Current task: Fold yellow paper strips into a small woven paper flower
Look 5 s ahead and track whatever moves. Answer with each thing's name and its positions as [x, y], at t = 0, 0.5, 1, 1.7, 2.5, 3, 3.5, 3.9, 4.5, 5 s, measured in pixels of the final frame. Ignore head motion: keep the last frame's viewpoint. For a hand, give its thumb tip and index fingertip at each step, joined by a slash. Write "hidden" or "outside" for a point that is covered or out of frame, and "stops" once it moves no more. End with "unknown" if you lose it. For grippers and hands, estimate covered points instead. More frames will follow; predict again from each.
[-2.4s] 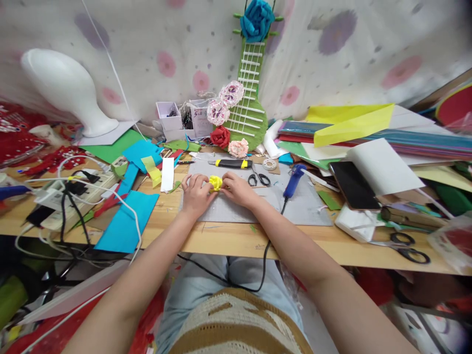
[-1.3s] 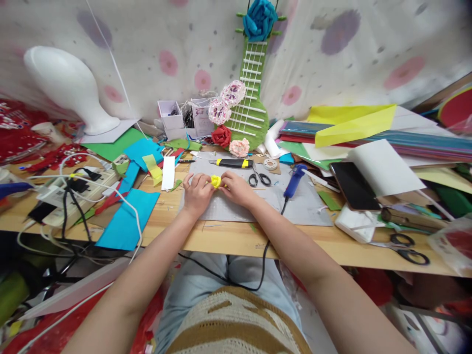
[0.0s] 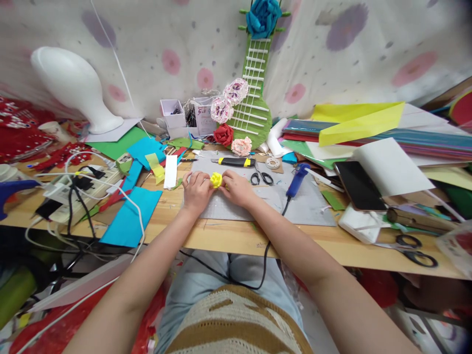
left hand: [216, 185]/[212, 187] [216, 185]/[214, 189] [215, 184]/[215, 189] [216, 184]/[216, 189] [216, 186]/[209, 184] [215, 183]/[210, 183] [213, 185]/[210, 186] [201, 182]/[204, 176] [201, 177]/[200, 166] [202, 193]/[202, 178]
right hand: [219, 188]/[221, 187] [219, 187]/[221, 187] [219, 187]/[221, 188] [218, 187]/[219, 188] [220, 187]/[221, 188] [220, 186]/[221, 188] [226, 185]/[229, 181] [233, 182]/[237, 181] [223, 184]/[222, 181] [223, 183]/[220, 182]

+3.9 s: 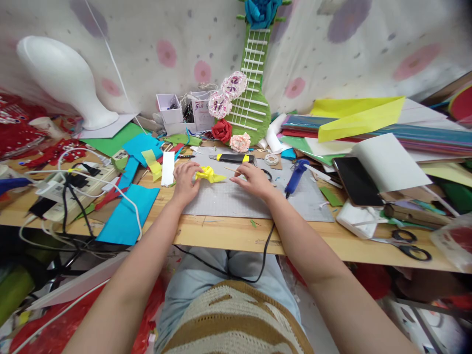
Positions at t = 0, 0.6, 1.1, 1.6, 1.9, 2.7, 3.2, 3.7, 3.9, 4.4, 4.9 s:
left hand: [199, 179]/[203, 173] [199, 174]/[198, 163] [200, 190]/[200, 175] [210, 190]/[211, 181] [207, 187]/[210, 181] [212, 191]/[216, 184] [213, 189]/[215, 185] stops
right hand: [232, 178]/[236, 178] [222, 181]/[220, 178] [221, 180]/[219, 179] [220, 189]/[216, 187] [214, 188]/[215, 185] [213, 188]/[215, 187] [215, 190]/[214, 189] [216, 189]/[213, 187] [217, 188]/[215, 188] stops

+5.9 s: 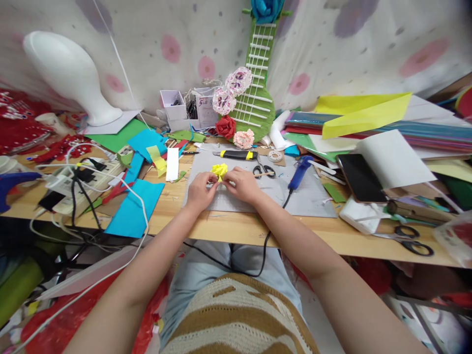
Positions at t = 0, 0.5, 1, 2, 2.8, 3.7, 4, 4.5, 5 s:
left hand: [218, 183]/[216, 180] [222, 181]/[221, 181] [222, 182]/[220, 183] [223, 171]/[222, 167] [221, 169]/[219, 172] [220, 176]/[215, 178] [219, 176]/[214, 178] [219, 177]/[215, 178] [221, 182]/[216, 179]
right hand: [224, 182]/[225, 183] [225, 181]/[227, 182] [226, 182]/[225, 182] [231, 170]/[231, 172] [226, 174]/[228, 170] [223, 175]/[224, 176] [225, 174]/[224, 177] [220, 181]/[224, 178] [222, 179]/[224, 182]

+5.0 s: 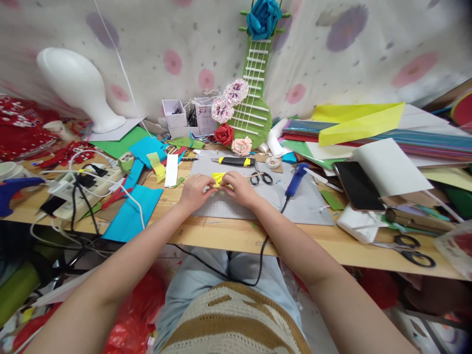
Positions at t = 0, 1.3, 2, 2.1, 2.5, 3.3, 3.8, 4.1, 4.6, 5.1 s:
left hand: [218, 189]/[214, 186] [219, 190]/[213, 188] [218, 189]/[213, 191] [219, 191]/[214, 189] [217, 186]/[213, 190] [218, 184]/[214, 188] [219, 187]/[216, 186] [222, 182]/[219, 172] stops

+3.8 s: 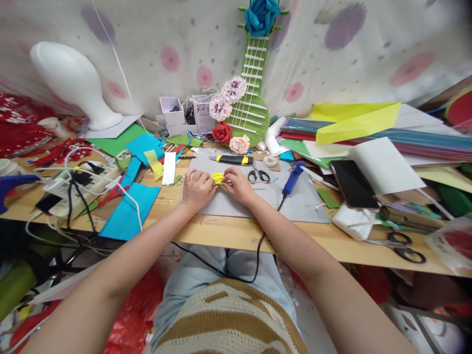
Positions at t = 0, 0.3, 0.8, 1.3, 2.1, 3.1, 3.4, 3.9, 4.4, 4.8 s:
left hand: [216, 185]/[214, 184] [219, 180]/[216, 170] [218, 179]/[218, 170] [218, 180]/[215, 171] [216, 186]/[212, 183] stops

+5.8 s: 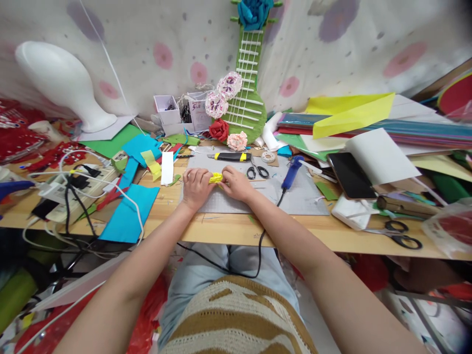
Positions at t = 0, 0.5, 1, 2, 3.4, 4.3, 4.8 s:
yellow woven paper flower: [215, 178] [213, 175] [213, 177] [215, 177] [213, 172] stops
left hand: [218, 182]/[212, 176] [213, 180]/[210, 176] [218, 183]/[213, 170] [221, 189]/[214, 157] [195, 175]/[195, 160] [211, 187]/[216, 178] [210, 188]/[213, 182]
right hand: [219, 183]/[222, 183] [215, 181]/[218, 182] [217, 181]/[218, 181] [221, 181]/[223, 183] [228, 177]/[223, 175] [218, 182]/[215, 181] [215, 186]/[215, 186]

